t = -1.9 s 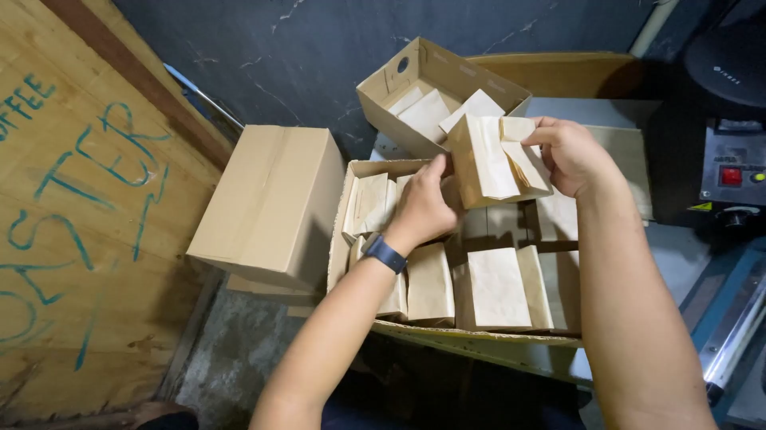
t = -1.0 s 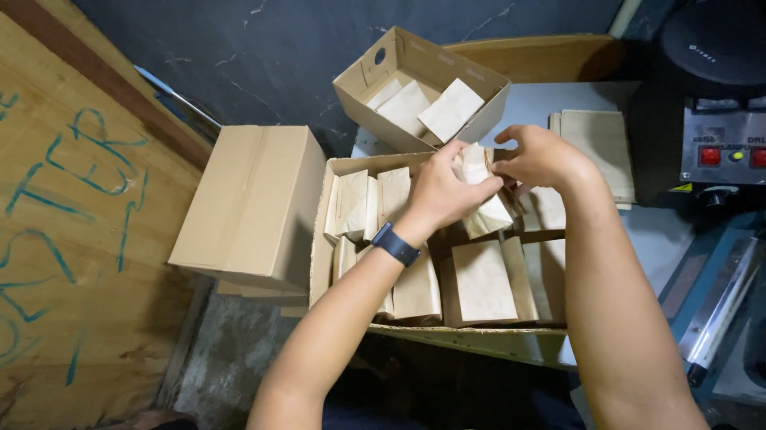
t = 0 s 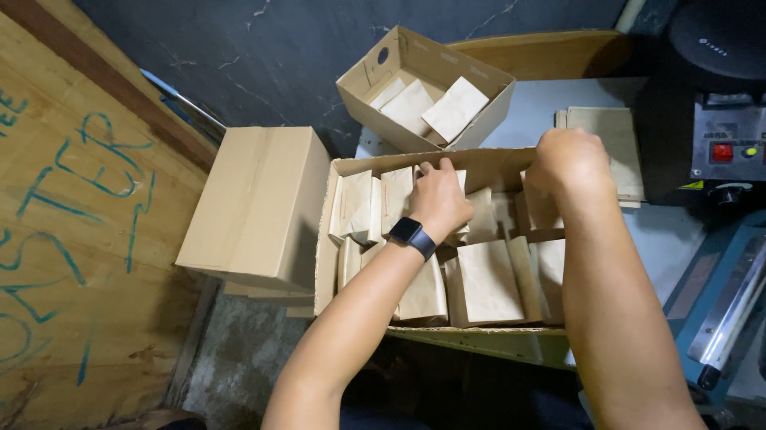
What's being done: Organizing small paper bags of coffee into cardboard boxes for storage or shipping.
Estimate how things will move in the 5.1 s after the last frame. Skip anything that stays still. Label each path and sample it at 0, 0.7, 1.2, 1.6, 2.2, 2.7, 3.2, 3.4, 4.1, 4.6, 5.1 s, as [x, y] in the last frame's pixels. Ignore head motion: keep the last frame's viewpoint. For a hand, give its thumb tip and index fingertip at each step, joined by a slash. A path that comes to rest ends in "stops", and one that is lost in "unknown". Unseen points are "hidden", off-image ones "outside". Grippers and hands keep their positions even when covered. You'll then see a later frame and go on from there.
bunch of brown paper coffee bags: [456, 195] [455, 194] [453, 193] [453, 196] [451, 195] [450, 192] [447, 204] [446, 208] [441, 225] [426, 206] [426, 206]
brown paper coffee bag: [541, 203] [540, 203] [539, 203] [543, 206] [523, 212] [503, 206] [475, 195] [476, 194] [466, 197] [460, 200] [465, 195]
left hand: [462, 205]/[443, 176] [457, 202]/[443, 176] [457, 204]/[442, 178] [456, 203]/[444, 178] [454, 201]/[444, 178] [457, 201]/[442, 175] [465, 195]/[445, 173] [460, 188]/[444, 170] [457, 178]/[438, 164] [426, 159]/[405, 151] [373, 223]/[358, 220]
right hand: [547, 179]/[554, 168] [543, 165]/[546, 158] [545, 185]/[566, 180] [557, 182]/[570, 177] [521, 206]/[544, 184] [526, 191]/[522, 186] [478, 184]/[495, 193] [478, 191]/[494, 201] [458, 215]/[475, 212] [455, 251]/[478, 221] [458, 246]/[489, 216]

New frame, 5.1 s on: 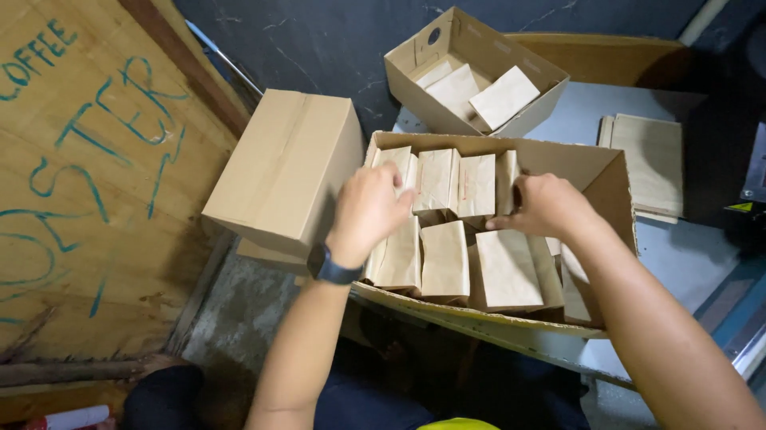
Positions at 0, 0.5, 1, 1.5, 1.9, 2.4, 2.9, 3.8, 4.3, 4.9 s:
brown paper coffee bag: [399, 256] [415, 263] [406, 234] [437, 230] [423, 258] [363, 252] [369, 243] [371, 236] stops
brown paper coffee bag: [444, 260] [444, 260] [444, 260] [444, 260] [444, 260] [444, 260] [432, 267] [407, 253] [398, 248] [410, 245]
left hand: [413, 195]/[397, 190] [407, 251]/[402, 253] [375, 216]/[363, 233] [409, 221]/[406, 235] [376, 230]/[362, 229] [373, 235]/[360, 231] [401, 259]/[392, 236] stops
right hand: [490, 232]/[524, 208] [498, 191]/[533, 204] [471, 207]/[480, 200] [460, 215]/[458, 197] [434, 250]/[443, 212] [385, 272]/[399, 249] [450, 234]/[439, 233] [432, 258]/[428, 260] [431, 279]/[418, 280] [433, 275]/[429, 280]

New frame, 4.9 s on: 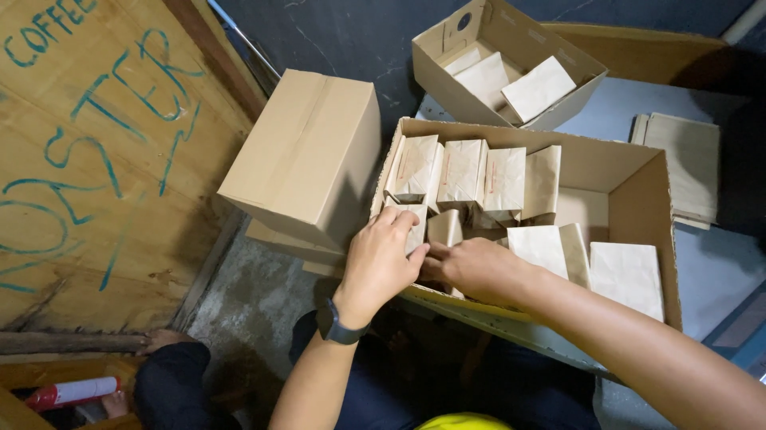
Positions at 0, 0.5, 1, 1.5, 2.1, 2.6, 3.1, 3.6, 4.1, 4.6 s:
brown paper coffee bag: [444, 236] [439, 247] [447, 249] [453, 238] [452, 244] [452, 244] [450, 245] [448, 246] [439, 226] [437, 218]
brown paper coffee bag: [537, 252] [537, 252] [539, 269] [537, 267] [549, 244] [527, 234] [553, 239] [498, 254] [477, 237] [475, 228]
left hand: [424, 249]/[417, 227] [427, 242]/[420, 224] [441, 246]/[433, 229] [469, 258]/[464, 244] [533, 276]/[515, 246] [463, 229]/[473, 206] [471, 240]/[463, 219] [449, 239]/[443, 226] [496, 271]/[503, 255] [482, 268]/[483, 268]
right hand: [458, 268]/[454, 273] [472, 252]/[449, 233] [536, 252]/[552, 234] [527, 270]/[525, 262] [527, 233]/[526, 214] [581, 229]/[594, 173] [552, 234]/[559, 204] [503, 237]/[514, 229] [503, 253]/[481, 242] [569, 252]/[597, 225]

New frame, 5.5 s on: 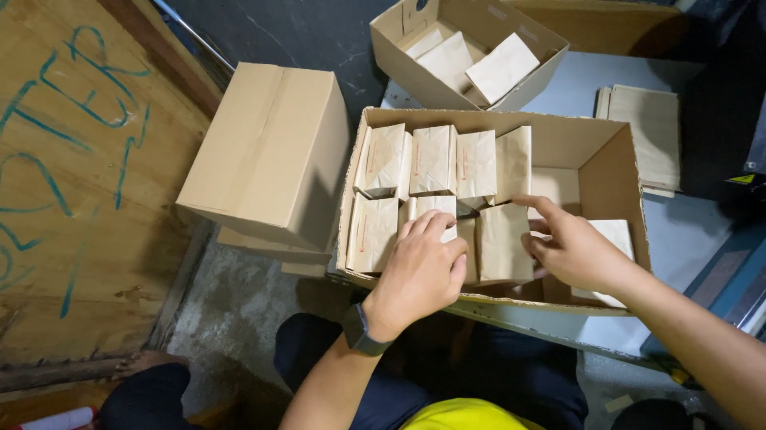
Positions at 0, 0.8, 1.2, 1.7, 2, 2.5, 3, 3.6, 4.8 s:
brown paper coffee bag: [436, 222] [438, 220] [438, 221] [448, 232] stops
brown paper coffee bag: [505, 244] [478, 237] [471, 236] [478, 241] stops
brown paper coffee bag: [607, 248] [607, 248] [607, 248] [607, 248] [607, 248] [637, 279] [628, 265] [680, 261] outside
left hand: [461, 258]/[459, 256] [465, 255]/[461, 255] [466, 253]/[463, 248] [453, 252]/[448, 244] [456, 253]/[449, 246] [458, 251]/[451, 246] [463, 250]/[456, 246] [470, 248]/[462, 245] [511, 235]/[488, 189]
right hand: [529, 241]/[513, 203] [481, 251]/[484, 222] [466, 253]/[473, 260] [483, 255]/[497, 276] [580, 220]/[598, 218] [603, 234]/[605, 239] [577, 248]/[581, 229] [607, 231]/[633, 239] [598, 205]/[588, 191]

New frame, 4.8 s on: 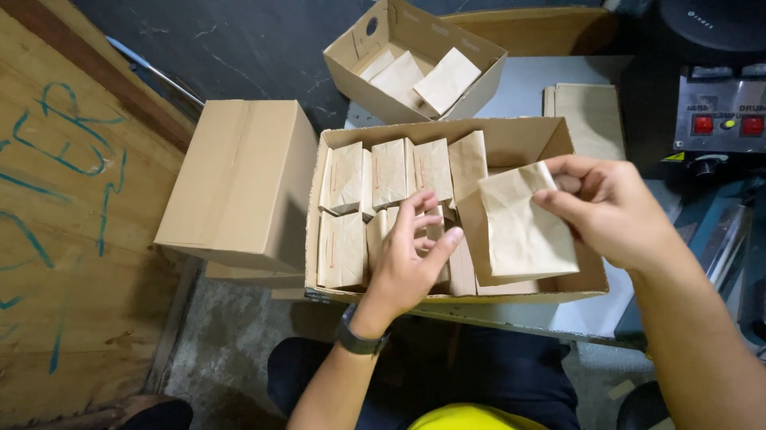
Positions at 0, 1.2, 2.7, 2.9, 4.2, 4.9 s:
brown paper coffee bag: [522, 225] [425, 214] [458, 219] [471, 220] [457, 233] [453, 245]
brown paper coffee bag: [446, 80] [442, 85] [557, 183] [551, 212] [492, 247] [486, 248]
left hand: [456, 233]/[435, 193] [410, 216]/[419, 200] [456, 212]/[428, 175] [468, 215]/[442, 174] [473, 233]/[457, 213] [444, 241]/[427, 227]
right hand: [535, 196]/[526, 185] [478, 96]/[441, 105] [605, 166]/[572, 171] [598, 204]/[560, 208] [526, 247]/[496, 250] [516, 247]/[486, 213]

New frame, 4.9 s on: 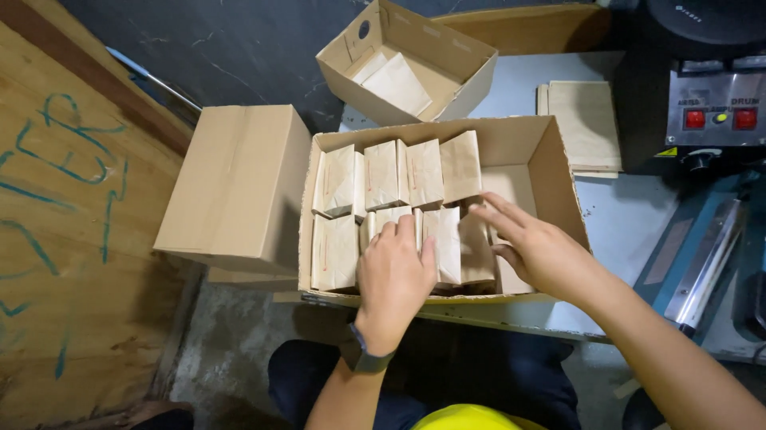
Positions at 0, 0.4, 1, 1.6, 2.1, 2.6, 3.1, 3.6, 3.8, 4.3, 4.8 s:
pair of brown paper coffee bags: [395, 82] [395, 82] [395, 82] [395, 82] [395, 82] [395, 82] [395, 82] [405, 84] [407, 86] [429, 57] [437, 73]
left hand: [430, 242]/[413, 228] [372, 240]/[346, 222] [366, 245]/[340, 226] [367, 244]/[340, 224] [359, 241]/[335, 224] [332, 174]/[337, 166] [384, 71]/[374, 57] [405, 103]/[388, 83] [409, 99]/[393, 79] [414, 68]/[411, 58] [413, 95]/[428, 76]
right hand: [503, 247]/[473, 213] [468, 261]/[488, 228] [468, 254]/[472, 232] [447, 267]/[468, 268] [468, 248]/[500, 279] [591, 158]/[575, 151] [541, 188]/[540, 179] [540, 173]/[539, 171] [539, 177]/[538, 173] [537, 192]/[542, 174] [522, 155]/[513, 138]

